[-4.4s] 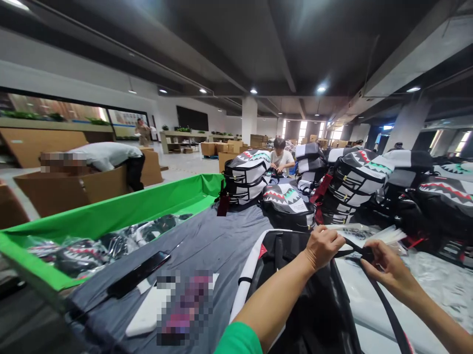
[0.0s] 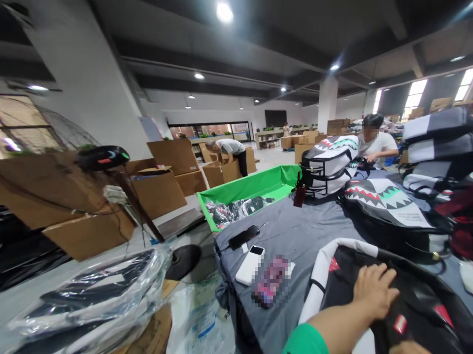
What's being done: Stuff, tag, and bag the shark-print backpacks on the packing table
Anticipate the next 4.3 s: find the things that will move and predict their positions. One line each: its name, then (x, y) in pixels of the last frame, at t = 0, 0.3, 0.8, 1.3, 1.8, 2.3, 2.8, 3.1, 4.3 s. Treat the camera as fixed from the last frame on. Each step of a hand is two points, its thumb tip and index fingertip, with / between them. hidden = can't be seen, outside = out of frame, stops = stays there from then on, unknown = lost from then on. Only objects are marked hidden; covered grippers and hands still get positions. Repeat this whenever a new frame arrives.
black and white shark-print backpack: (384, 310) outside outside outside outside outside stops
left hand: (393, 289)/(397, 269) (413, 348)/(417, 349) outside outside/(385, 333) outside outside outside/(423, 347) outside (356, 332)/(370, 327)
right hand: (386, 347)/(370, 321) (375, 341)/(370, 344) outside outside (430, 348)/(423, 317) outside unknown

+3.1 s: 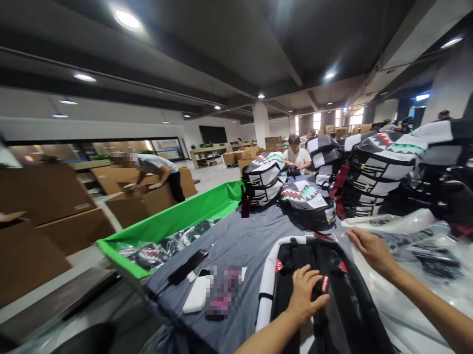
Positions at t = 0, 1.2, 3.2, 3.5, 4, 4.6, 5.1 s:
black and white shark-print backpack: (318, 305) (318, 305) (306, 307) (320, 309) (319, 293) (317, 275) (317, 275)
clear plastic bag: (406, 270) (322, 272) (308, 269) (320, 280) (319, 284) (317, 289) (310, 296)
left hand: (332, 296)/(325, 275) (276, 275)/(284, 268) (255, 282)/(258, 286) (234, 315)/(239, 297) unknown
right hand: (346, 234)/(352, 241) (373, 290)/(364, 286) unknown

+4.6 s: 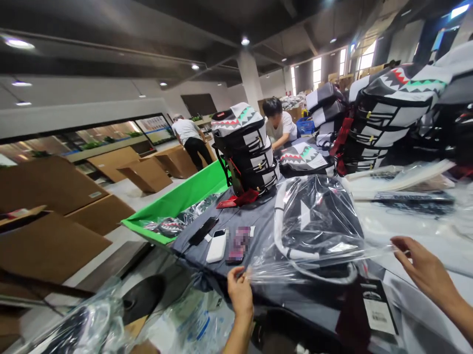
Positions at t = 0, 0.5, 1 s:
left hand: (258, 272)/(255, 277) (360, 301)/(354, 294) (355, 301)/(354, 303)
right hand: (389, 256)/(388, 255) (369, 294)/(367, 300) (386, 312)/(382, 318)

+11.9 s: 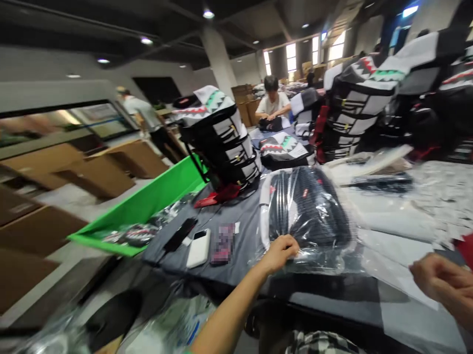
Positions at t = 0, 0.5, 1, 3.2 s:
strip of clear tape: (410, 267) (318, 239) (318, 247) hidden
left hand: (298, 249)/(296, 258) (297, 249)/(296, 256) (298, 249)/(296, 257) (276, 248)/(276, 248)
right hand: (412, 271)/(423, 286) (323, 244)/(326, 241) (316, 257)/(327, 250) (301, 254)/(312, 259)

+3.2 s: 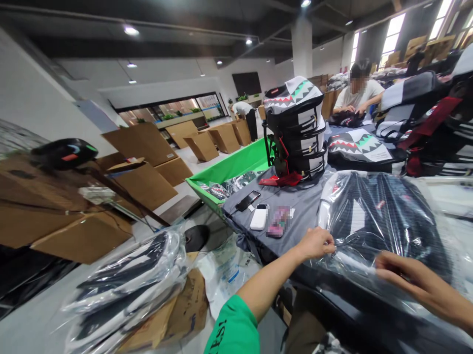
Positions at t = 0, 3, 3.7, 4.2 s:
black and white shark-print backpack: (381, 224) (170, 223) stops
clear plastic bag: (381, 234) (171, 221) stops
black and white shark-print backpack: (362, 152) (367, 155) (373, 234) (387, 250)
left hand: (333, 249)/(333, 249) (338, 236)/(341, 231) (364, 256)/(364, 240) (381, 308)/(380, 272)
right hand: (376, 269)/(386, 282) (391, 185)/(382, 179) (351, 303)/(351, 308) outside

